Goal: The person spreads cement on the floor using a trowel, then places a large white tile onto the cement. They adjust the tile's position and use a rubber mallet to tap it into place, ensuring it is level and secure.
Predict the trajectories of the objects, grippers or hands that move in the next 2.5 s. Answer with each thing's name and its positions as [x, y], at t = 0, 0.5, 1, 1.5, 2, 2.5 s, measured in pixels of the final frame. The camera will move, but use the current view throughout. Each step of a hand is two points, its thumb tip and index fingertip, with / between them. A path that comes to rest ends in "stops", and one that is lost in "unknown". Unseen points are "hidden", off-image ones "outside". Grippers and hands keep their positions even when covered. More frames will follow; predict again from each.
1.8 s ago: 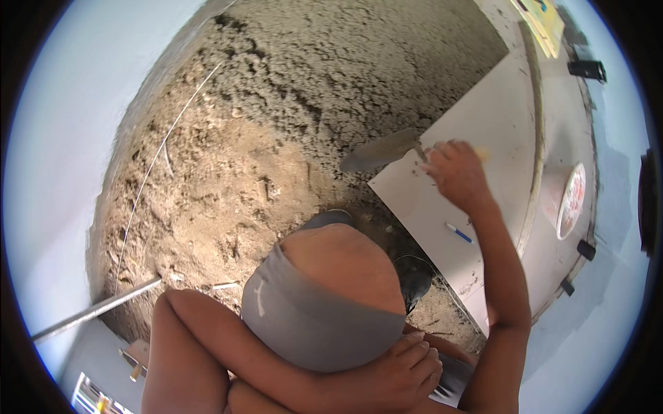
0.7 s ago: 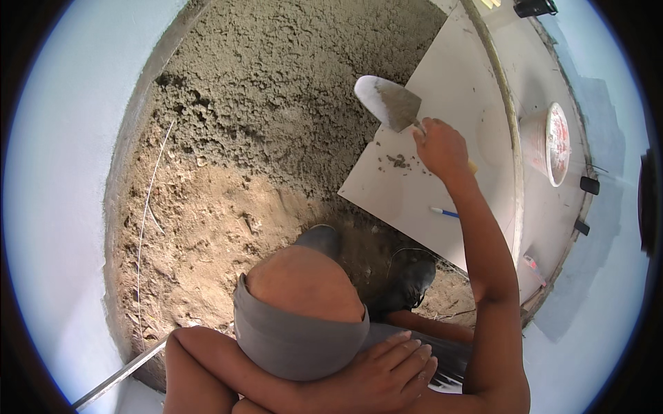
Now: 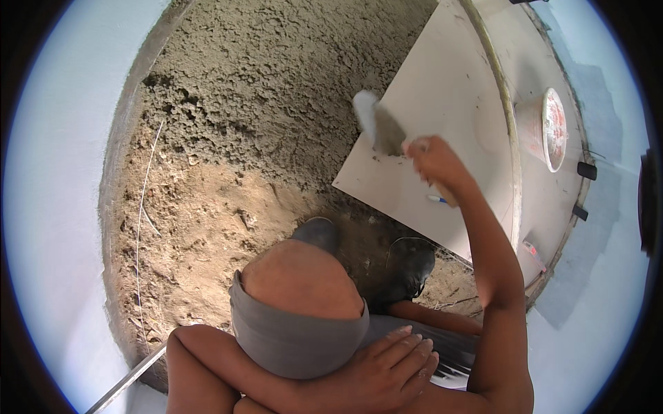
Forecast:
steel trowel with wooden handle: [387, 135] [369, 155] [371, 107] [473, 9] [455, 11] [408, 96]
left hand: [419, 392]/[434, 362] [411, 392]/[437, 360] [419, 383]/[438, 350] [423, 371]/[439, 336] [427, 366]/[443, 326] [410, 376]/[439, 340]
right hand: [407, 145]/[412, 163] [397, 168]/[399, 164] [397, 96]/[401, 97] [492, 12]/[493, 12] [462, 13]/[460, 19] [407, 96]/[412, 92]

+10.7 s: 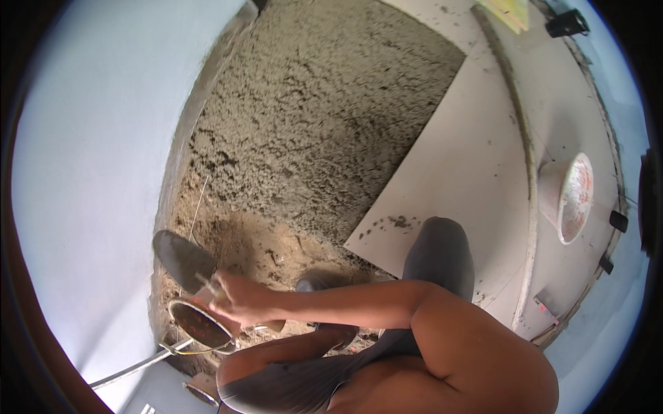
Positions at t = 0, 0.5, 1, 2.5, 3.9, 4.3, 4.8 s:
steel trowel with wooden handle: [194, 268] [311, 243] [290, 222] [226, 251] [220, 260] [232, 275] [358, 64]
mortar bucket with yellow handle: [205, 322] [205, 322] [205, 322] [213, 298] [213, 302] [212, 286] [214, 287]
right hand: [217, 306]/[219, 293] [338, 276]/[344, 250] [334, 251]/[328, 231] [255, 257]/[251, 234] [240, 261]/[239, 251] [248, 280]/[251, 268] [395, 93]/[393, 76]

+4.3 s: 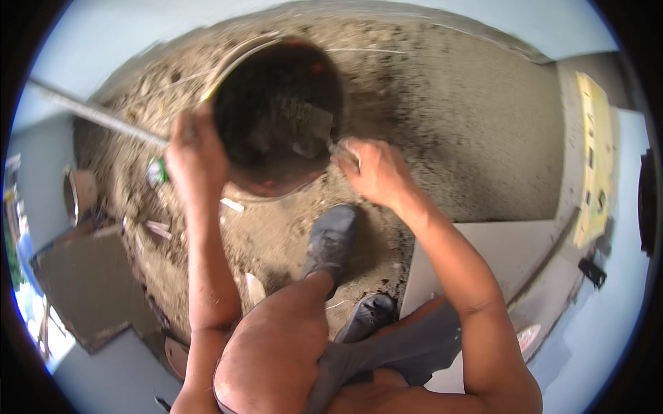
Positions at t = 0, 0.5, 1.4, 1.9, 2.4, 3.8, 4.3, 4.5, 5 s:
steel trowel with wooden handle: [321, 135] [533, 158] [546, 194] [551, 177] [531, 145] [447, 174] [432, 174] [391, 183] [429, 196]
mortar bucket with yellow handle: [275, 116] [260, 119] [256, 119] [258, 120] [267, 117] [257, 116] [254, 112] [225, 108] [214, 120]
left hand: [196, 114]/[195, 116] [178, 113]/[175, 113] [175, 109]/[164, 111] [175, 111]/[165, 111] [186, 105]/[176, 111] [175, 103]/[166, 101] [175, 103]/[170, 103] [153, 101]/[139, 106] [165, 62]/[140, 67]
right hand: [337, 160]/[346, 152] [539, 191]/[543, 183] [553, 204]/[553, 209] [555, 185]/[552, 190] [539, 161]/[538, 161] [464, 211]/[469, 204] [455, 220]/[459, 216] [422, 229]/[430, 220] [450, 242]/[456, 231]

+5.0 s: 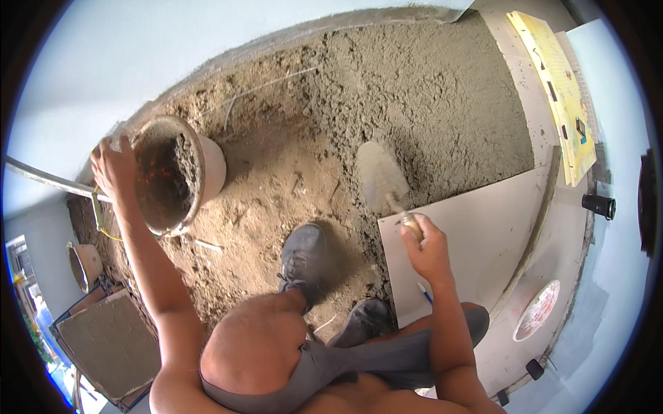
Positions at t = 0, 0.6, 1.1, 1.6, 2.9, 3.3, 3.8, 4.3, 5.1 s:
steel trowel with wooden handle: [388, 191] [397, 187] [363, 210] [369, 211] [497, 230] [497, 232] [497, 232] [497, 232] hidden
thin white guide string: [234, 97] [234, 97] [235, 97] [284, 72] [237, 95] [237, 95] hidden hidden hidden
left hand: [125, 136]/[109, 142] [186, 114]/[179, 110] [276, 83]/[276, 79] [276, 73]/[274, 71] [327, 311]/[349, 299] [274, 367]/[286, 346] outside outside outside
right hand: [407, 228]/[415, 217] [415, 227]/[419, 215] [394, 248]/[402, 231] [396, 249]/[404, 232] [483, 232]/[493, 223] [403, 358]/[412, 339] [410, 413]/[413, 390] [395, 412]/[405, 388] [86, 325]/[89, 318]

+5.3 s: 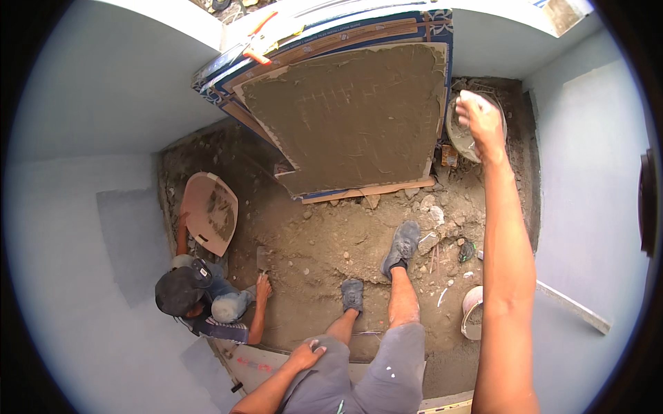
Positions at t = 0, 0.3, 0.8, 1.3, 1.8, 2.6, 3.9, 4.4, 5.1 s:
large white notched tile with mortar-coated back: [349, 119] [349, 119] [366, 126] [371, 175] [369, 230] [373, 246] [374, 241] [375, 233] [393, 217]
left hand: [327, 348]/[317, 342] [345, 334]/[337, 329] [318, 313]/[316, 306] [214, 230]/[220, 231] [257, 201]/[243, 216] [266, 215]/[255, 230] [266, 205]/[251, 217] [261, 210]/[261, 230] [263, 221]/[272, 235]
right hand: [465, 97]/[459, 94] [453, 51]/[452, 60] [466, 46]/[459, 57] [504, 125]/[498, 132] [510, 189]/[503, 192] [405, 210]/[402, 177] [454, 48]/[455, 22] [473, 196]/[484, 198] [474, 193]/[488, 198]

